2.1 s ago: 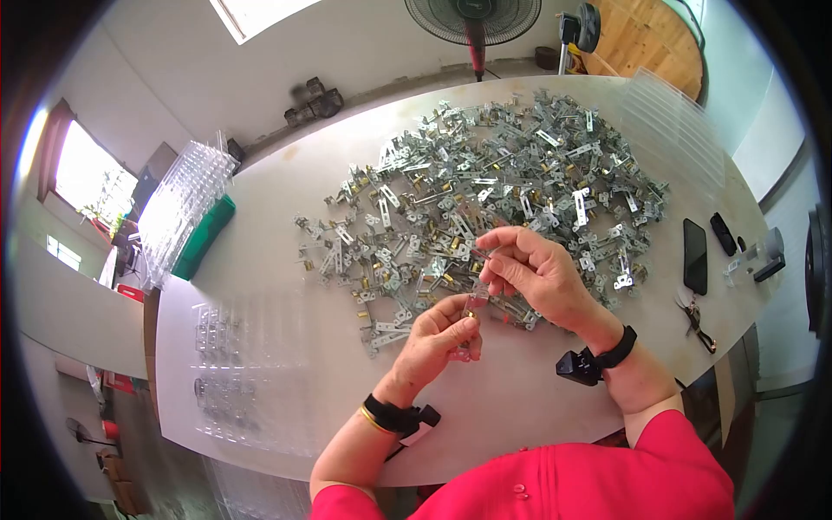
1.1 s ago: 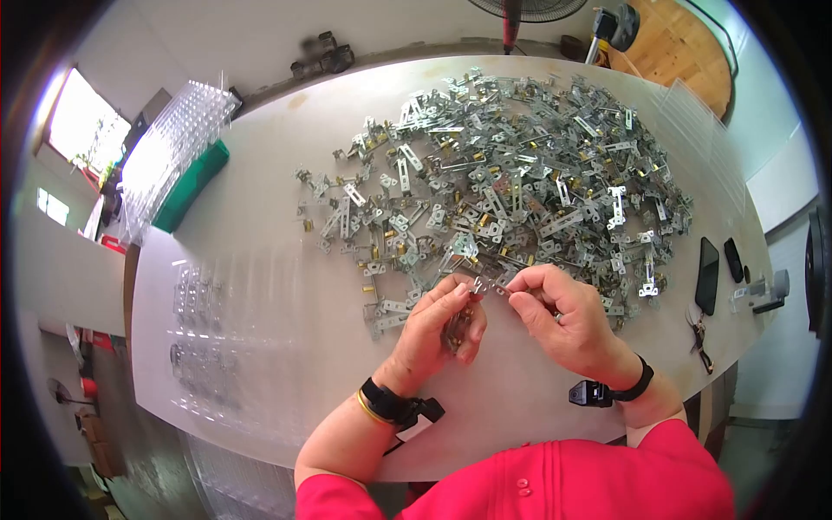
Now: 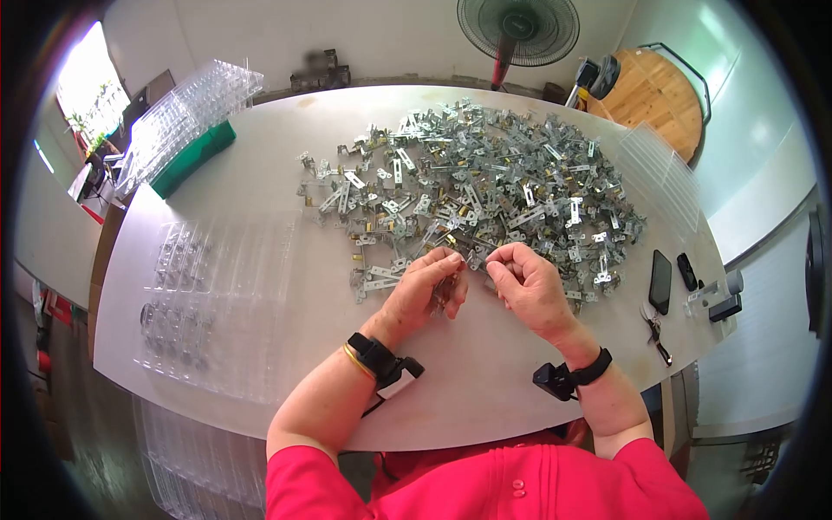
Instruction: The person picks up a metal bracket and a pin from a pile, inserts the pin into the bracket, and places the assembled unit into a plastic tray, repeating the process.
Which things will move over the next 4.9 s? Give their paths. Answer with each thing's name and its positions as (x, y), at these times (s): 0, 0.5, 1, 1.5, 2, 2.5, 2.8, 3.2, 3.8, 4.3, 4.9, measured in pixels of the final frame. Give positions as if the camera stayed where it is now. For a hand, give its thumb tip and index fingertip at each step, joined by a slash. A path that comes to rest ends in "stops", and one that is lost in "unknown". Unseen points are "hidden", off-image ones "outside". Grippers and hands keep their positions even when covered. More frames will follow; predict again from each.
slotted metal bracket: (450, 283) (454, 281) (477, 277) (464, 271) (449, 264) (450, 271) (460, 280) (471, 292) (468, 297) (471, 260) (472, 270)
thin metal pin: (482, 264) (483, 259) (480, 254) (478, 249) (475, 243) (478, 249) (481, 260) (485, 263) (492, 267) (502, 251) (495, 269)
left hand: (454, 252)/(462, 266) (460, 252)/(461, 265) (476, 259)/(478, 270) (474, 273)/(477, 279) (442, 244)/(458, 252) (450, 252)/(455, 259) (460, 265)/(460, 269) (472, 277)/(469, 283) (476, 272)/(477, 279) (443, 245)/(473, 252) (464, 263)/(475, 267)
right hand: (492, 266)/(490, 266) (491, 264)/(494, 260) (488, 257)/(482, 252) (481, 225)/(482, 224) (488, 251)/(489, 249) (489, 259)/(493, 254) (491, 263)/(496, 258) (497, 267)/(491, 274) (503, 279)/(503, 271) (509, 263)/(505, 259) (507, 271)/(504, 269)

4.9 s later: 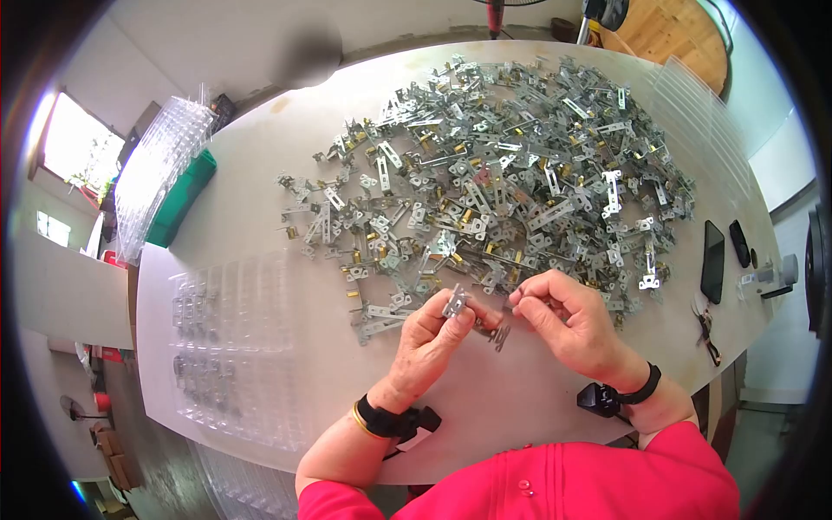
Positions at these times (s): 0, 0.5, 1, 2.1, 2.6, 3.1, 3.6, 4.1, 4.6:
slotted metal bracket: (476, 316) (476, 320) (481, 330) (471, 330) (486, 333) (495, 344) (485, 335) (492, 333) (515, 324)
thin metal pin: (508, 304) (503, 315) (501, 318) (506, 306) (503, 312) (506, 318) (509, 312) (512, 307) (526, 289)
left hand: (464, 311)/(481, 308) (488, 325)/(481, 337) (492, 333)/(477, 341) (479, 322)/(478, 338) (494, 338)/(480, 338) (499, 350)/(480, 348) (496, 338)/(476, 342) (499, 338)/(488, 328) (495, 334)/(510, 337)
right hand: (523, 307)/(520, 302) (517, 327)/(519, 317) (516, 330)/(514, 314) (524, 318)/(524, 316) (527, 318)/(514, 304) (516, 326)/(505, 322) (518, 321)/(513, 316) (523, 310)/(519, 311) (537, 293)/(535, 287)

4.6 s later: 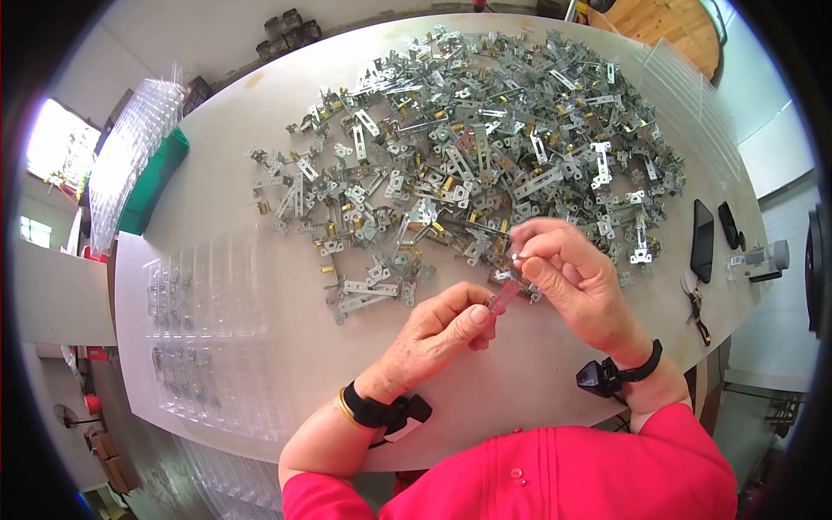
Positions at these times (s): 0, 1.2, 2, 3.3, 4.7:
slotted metal bracket: (503, 298) (486, 287) (513, 300) (170, 289) hidden
thin metal pin: (516, 259) (515, 268) hidden (469, 384) (470, 387)
left hand: (483, 308)/(498, 312) (473, 297)/(484, 304) (504, 308)/(511, 298) (182, 295)/(178, 298) (380, 291)/(368, 269)
right hand: (528, 264)/(525, 257) (533, 272)/(534, 269) (544, 284)/(534, 295) (478, 381)/(476, 380) (486, 386)/(479, 384)

